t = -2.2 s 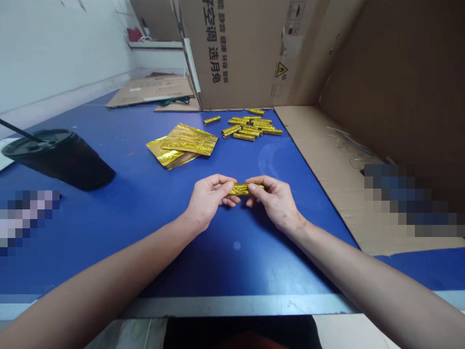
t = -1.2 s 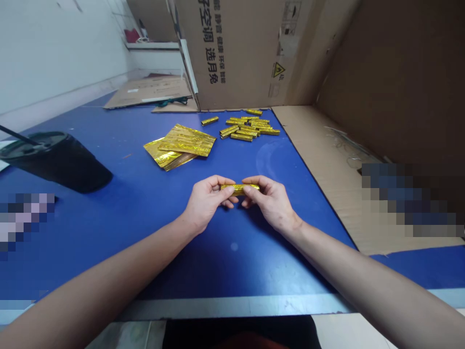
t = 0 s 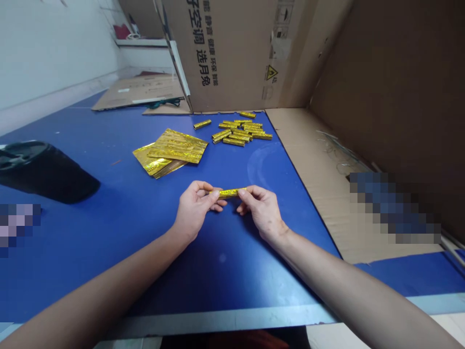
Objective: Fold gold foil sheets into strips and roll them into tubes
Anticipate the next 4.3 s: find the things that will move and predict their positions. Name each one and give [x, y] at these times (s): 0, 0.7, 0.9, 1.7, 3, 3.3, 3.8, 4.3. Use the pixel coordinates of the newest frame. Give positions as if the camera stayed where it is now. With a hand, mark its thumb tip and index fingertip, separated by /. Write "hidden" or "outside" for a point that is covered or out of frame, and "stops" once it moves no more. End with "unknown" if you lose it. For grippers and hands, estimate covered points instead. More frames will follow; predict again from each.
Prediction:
left hand: [223, 192]/[213, 190] [219, 190]/[216, 196] [220, 191]/[215, 194] [228, 197]/[227, 193] [223, 193]/[215, 191] [223, 191]/[222, 197] [223, 191]/[218, 197] [224, 192]/[221, 190]
right hand: [238, 189]/[238, 197] [240, 189]/[241, 196] [242, 188]/[243, 195] [240, 194]/[240, 193] [245, 190]/[245, 193] [243, 192]/[243, 191] [246, 188]/[248, 184] [237, 196]/[239, 189]

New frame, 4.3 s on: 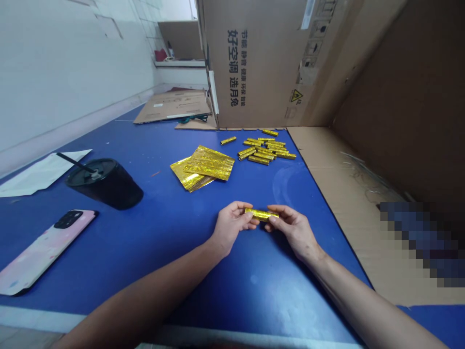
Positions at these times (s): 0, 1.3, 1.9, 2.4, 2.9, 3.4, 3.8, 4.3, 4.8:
gold foil sheet with tan paper back: [210, 163] [210, 163] [212, 164] [277, 232] [264, 222] [264, 222] [263, 222] [264, 212] [265, 211]
left hand: [257, 213]/[251, 209] [248, 211]/[247, 212] [249, 211]/[249, 213] [277, 267]/[283, 262] [280, 271]/[275, 226] [278, 270]/[272, 228] [263, 263]/[264, 225] [249, 224]/[259, 220] [252, 219]/[254, 201]

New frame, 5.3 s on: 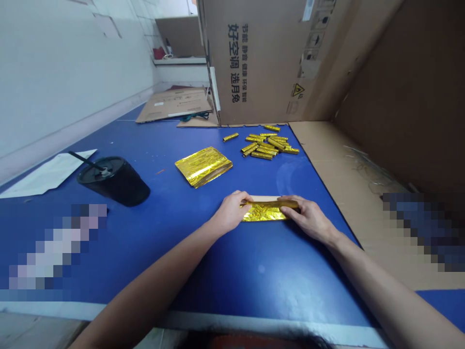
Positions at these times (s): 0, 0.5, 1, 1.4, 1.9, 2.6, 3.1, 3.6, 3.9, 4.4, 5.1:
gold foil sheet with tan paper back: [267, 208] [264, 207] [271, 205] [270, 205] [269, 207] [264, 213] [263, 215] [263, 217] [263, 218] [268, 218] [268, 217]
left hand: [247, 206]/[253, 203] [249, 207]/[244, 199] [251, 205]/[247, 206] [258, 206]/[252, 204] [254, 203]/[247, 204] [246, 202]/[245, 202] [291, 267]/[281, 220] [293, 260]/[280, 220] [292, 260]/[279, 217] [292, 259]/[286, 217] [265, 276]/[261, 231]
right hand: [282, 209]/[275, 204] [281, 211]/[279, 206] [290, 196]/[290, 185] [291, 196]/[293, 201] [292, 195]/[293, 202] [287, 203]/[290, 211] [286, 203]/[289, 211] [286, 206]/[288, 210] [285, 206]/[287, 210] [259, 240]/[255, 209] [256, 238]/[257, 207]

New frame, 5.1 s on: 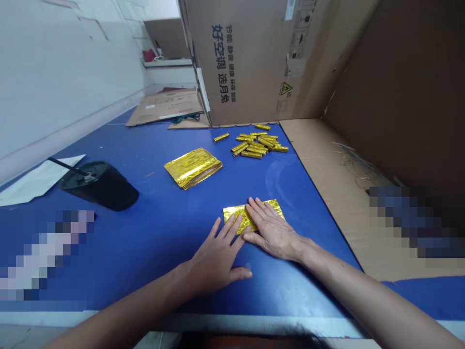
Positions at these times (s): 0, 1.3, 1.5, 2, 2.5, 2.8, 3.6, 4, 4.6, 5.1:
gold foil sheet with tan paper back: [253, 216] [251, 211] [251, 212] [250, 217] [249, 216] [249, 216] [249, 206] [249, 208] [248, 216] [247, 217]
left hand: [253, 275]/[250, 230] [277, 240]/[270, 202] [263, 244]/[257, 205] [247, 282]/[246, 229] unknown
right hand: [244, 237]/[247, 206] [254, 237]/[248, 207] [250, 237]/[250, 204] [265, 207]/[271, 189] [213, 254]/[218, 217] [248, 232]/[247, 204] [260, 235]/[253, 208] [258, 230]/[257, 203] [259, 213]/[260, 192] [256, 225]/[254, 201]

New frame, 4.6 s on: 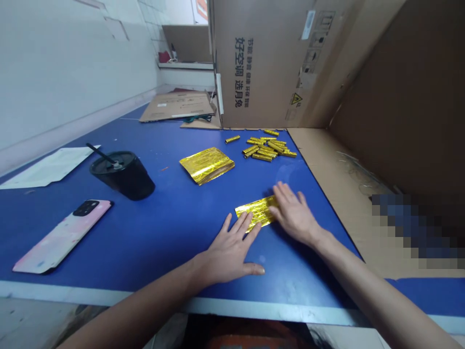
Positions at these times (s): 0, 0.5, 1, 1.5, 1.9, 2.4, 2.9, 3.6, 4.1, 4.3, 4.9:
gold foil sheet with tan paper back: [260, 212] [258, 213] [260, 207] [261, 205] [263, 213] [264, 213] [263, 216] [267, 217] [264, 208] [263, 209] [263, 202]
left hand: [265, 273]/[261, 224] [263, 271]/[259, 224] [252, 226]/[253, 211] [243, 203]/[245, 208] [245, 203]/[248, 203] [278, 244]/[273, 211] [272, 244]/[263, 208] [255, 232]/[248, 204] [255, 238]/[252, 223] [256, 235]/[253, 222] [255, 234]/[252, 217]
right hand: [270, 210]/[271, 191] [267, 221]/[264, 199] [273, 220]/[270, 198] [282, 207]/[277, 206] [281, 204]/[281, 209] [264, 225]/[260, 204] [270, 229]/[272, 204] [289, 212]/[278, 208] [290, 201]/[292, 207] [294, 199]/[299, 207] [281, 228]/[275, 228]

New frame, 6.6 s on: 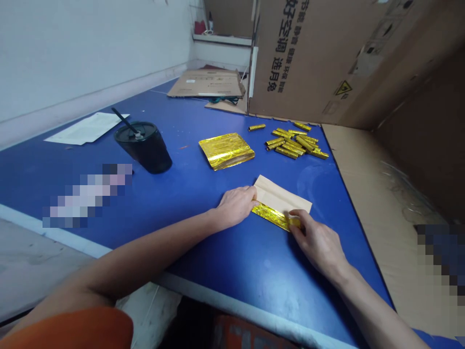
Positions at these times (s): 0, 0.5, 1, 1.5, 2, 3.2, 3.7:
left hand: [256, 201]/[253, 201] [257, 202]/[253, 200] [256, 201]/[254, 197] [267, 216]/[253, 208] [264, 216]/[256, 206] [268, 215]/[271, 209] [271, 216]/[269, 199]
right hand: [295, 225]/[291, 216] [295, 226]/[286, 222] [294, 227]/[285, 225] [293, 227]/[288, 229] [296, 229]/[290, 230] [266, 263]/[264, 236] [264, 271]/[263, 241]

